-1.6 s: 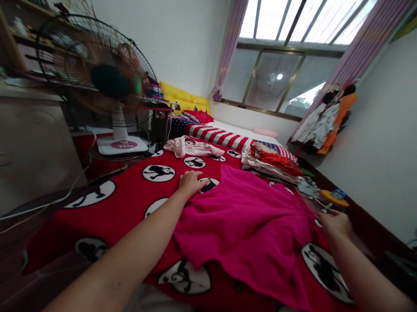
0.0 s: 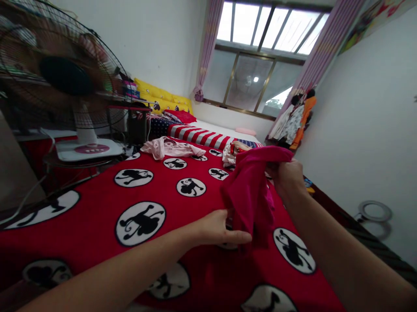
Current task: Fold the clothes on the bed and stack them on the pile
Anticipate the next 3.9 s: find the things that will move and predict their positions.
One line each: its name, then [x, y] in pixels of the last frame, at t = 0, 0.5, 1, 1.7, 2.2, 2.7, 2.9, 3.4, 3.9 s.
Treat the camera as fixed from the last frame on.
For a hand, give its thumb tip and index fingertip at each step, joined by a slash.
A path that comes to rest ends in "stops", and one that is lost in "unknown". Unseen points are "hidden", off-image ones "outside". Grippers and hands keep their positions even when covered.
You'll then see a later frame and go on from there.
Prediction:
magenta T-shirt: [251, 189] [242, 191] [220, 192] [245, 160] [256, 160] [201, 205] [201, 205] [205, 203] [215, 198]
left hand: [248, 238]/[246, 225] [209, 189]/[214, 188] [227, 169]/[227, 175] [221, 211]/[224, 184] [179, 131]/[179, 139] [161, 161]/[159, 157] [182, 182]/[181, 184] [201, 192]/[206, 192] [209, 160]/[208, 147]
right hand: [270, 156]/[272, 152] [275, 158]/[274, 151] [225, 180]/[228, 153] [270, 118]/[272, 118] [340, 125]/[355, 128] [279, 198]/[284, 198] [263, 211]/[267, 211] [243, 209]/[237, 209] [278, 174]/[283, 168]

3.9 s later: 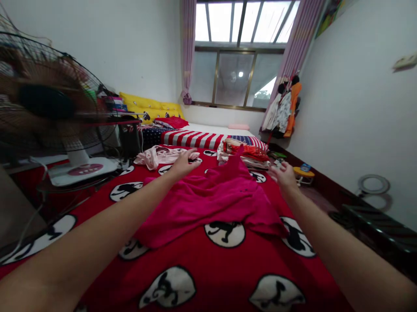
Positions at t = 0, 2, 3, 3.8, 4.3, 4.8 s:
magenta T-shirt: [212, 198] [197, 174] [217, 179] [208, 214] [203, 216] [216, 212]
left hand: [200, 162]/[198, 149] [153, 129]/[151, 125] [137, 167]/[140, 165] [171, 176]/[175, 170] [178, 170]/[177, 170] [196, 166]/[193, 160]
right hand: [269, 164]/[274, 157] [282, 158]/[284, 151] unknown

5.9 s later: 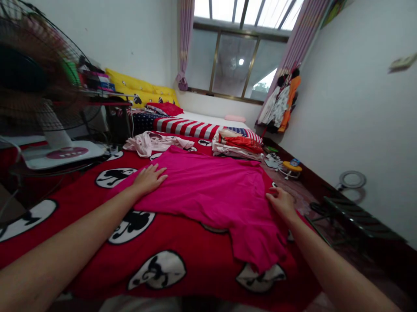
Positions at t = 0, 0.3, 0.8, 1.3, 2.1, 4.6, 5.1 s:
magenta T-shirt: [212, 192] [207, 189] [211, 189] [207, 191] [199, 182] [213, 177] [209, 178]
left hand: [166, 176]/[165, 168] [166, 176]/[165, 168] [167, 175]/[165, 168] [167, 175]/[165, 168] [144, 167]/[142, 172] unknown
right hand: [268, 193]/[269, 190] [258, 192]/[261, 195] [276, 197]/[279, 195] [257, 265]/[248, 245] [248, 201]/[255, 192] [262, 169]/[262, 169] [253, 179]/[254, 180]

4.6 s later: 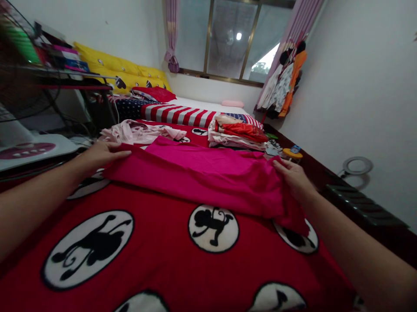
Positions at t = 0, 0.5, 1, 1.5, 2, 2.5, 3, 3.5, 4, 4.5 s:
magenta T-shirt: [208, 176] [204, 175] [210, 177] [209, 176] [201, 165] [193, 167] [190, 167] [192, 168] [192, 166] [199, 169]
right hand: [270, 163]/[268, 163] [256, 175]/[258, 175] [245, 178]/[246, 170] [244, 177]/[243, 165] [281, 173]/[280, 172] [287, 208]/[287, 211] [282, 182]/[280, 182] [271, 166]/[270, 167] [257, 194]/[260, 193] [275, 211]/[278, 216]

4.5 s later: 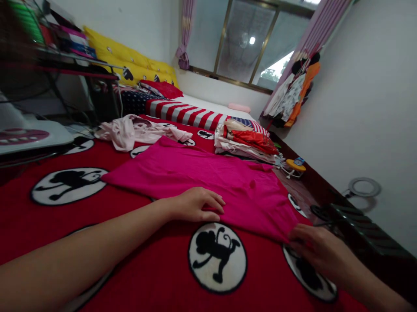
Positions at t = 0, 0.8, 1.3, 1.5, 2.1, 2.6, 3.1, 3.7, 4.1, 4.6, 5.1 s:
magenta T-shirt: [205, 179] [209, 182] [210, 181] [210, 179] [230, 179] [231, 183] [236, 177] [222, 186] [215, 191] [220, 185] [217, 185]
left hand: [220, 220]/[228, 217] [154, 167]/[157, 167] [163, 156]/[166, 155] [189, 172]/[190, 161] [229, 162]/[231, 159] [254, 166]/[248, 164] [272, 174]/[278, 167] [175, 150]/[182, 147] [181, 151]/[184, 149] [178, 138]/[182, 139] [155, 161]/[162, 160]
right hand: [288, 238]/[291, 245] [222, 187]/[220, 183] [226, 184]/[223, 181] [220, 188]/[218, 188] [213, 193]/[213, 192] [214, 195]/[213, 193] [215, 193]/[213, 192] [216, 192]/[214, 192] [227, 184]/[222, 182] [228, 181]/[226, 173] [219, 188]/[219, 194]

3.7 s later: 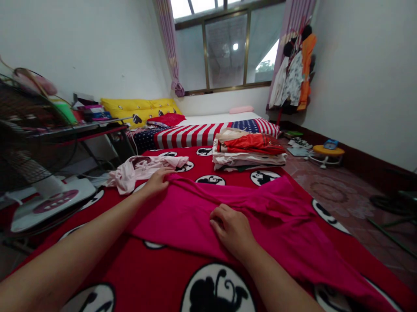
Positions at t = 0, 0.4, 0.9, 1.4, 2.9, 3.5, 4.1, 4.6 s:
magenta T-shirt: [225, 208] [220, 215] [214, 212] [213, 213] [197, 213] [195, 212] [197, 209] [194, 209]
left hand: [170, 181]/[178, 175] [177, 180]/[182, 175] [169, 169]/[175, 168] [151, 199]/[158, 195] [250, 210]/[253, 209] [252, 213]/[255, 214] [248, 206]/[250, 193] [238, 206]/[241, 189]
right hand: [214, 220]/[211, 221] [223, 210]/[217, 208] [222, 206]/[219, 196] [215, 216]/[217, 222] [292, 182]/[295, 183] [306, 191]/[306, 193] [306, 193]/[304, 182] [285, 208]/[279, 204]

